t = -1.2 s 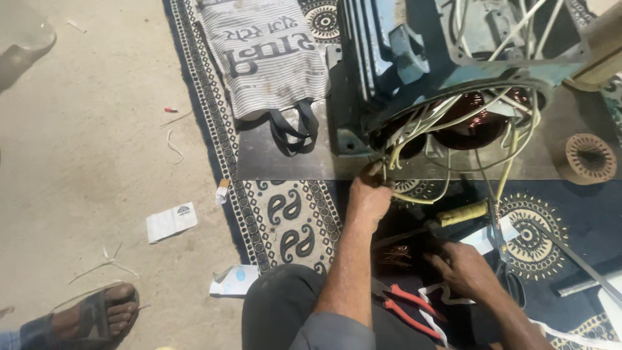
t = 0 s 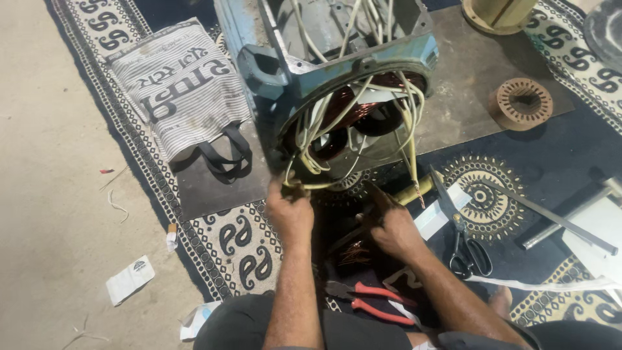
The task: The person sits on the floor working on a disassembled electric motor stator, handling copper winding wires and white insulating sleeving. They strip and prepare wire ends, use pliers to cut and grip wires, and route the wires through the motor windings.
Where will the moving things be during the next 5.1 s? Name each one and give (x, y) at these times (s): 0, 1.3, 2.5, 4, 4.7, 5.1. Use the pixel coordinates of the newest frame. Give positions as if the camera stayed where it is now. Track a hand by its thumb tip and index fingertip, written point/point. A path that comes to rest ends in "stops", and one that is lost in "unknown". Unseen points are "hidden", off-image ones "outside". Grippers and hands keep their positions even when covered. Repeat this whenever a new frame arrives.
thin white sleeved wire: (356, 161) (356, 161) (351, 147) (350, 149) (348, 146) (346, 146)
left hand: (301, 191)/(294, 176) (290, 179)/(276, 169) (299, 173)/(289, 154) (296, 159)/(286, 160) (286, 163)/(279, 159) (288, 170)/(285, 154)
right hand: (360, 217)/(370, 181) (350, 180)/(366, 147) (337, 173)/(358, 143) (334, 173)/(354, 154) (331, 169)/(341, 159) (333, 165)/(346, 156)

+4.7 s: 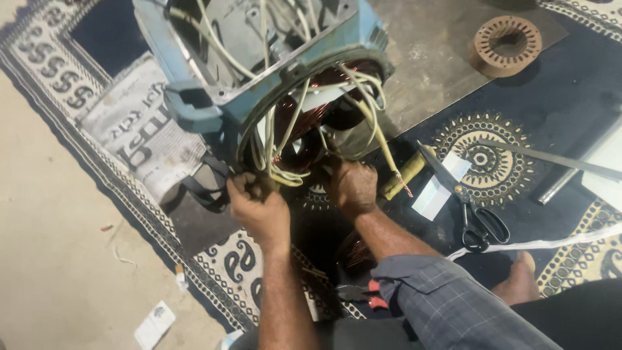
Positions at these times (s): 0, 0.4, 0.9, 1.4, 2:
left hand: (265, 180)/(256, 178) (268, 186)/(262, 171) (274, 177)/(271, 176) (300, 208)/(291, 208) (327, 216)/(326, 216)
right hand: (316, 170)/(324, 157) (317, 166)/(329, 153) (337, 186)/(337, 156) (415, 267)/(398, 224) (441, 272)/(419, 230)

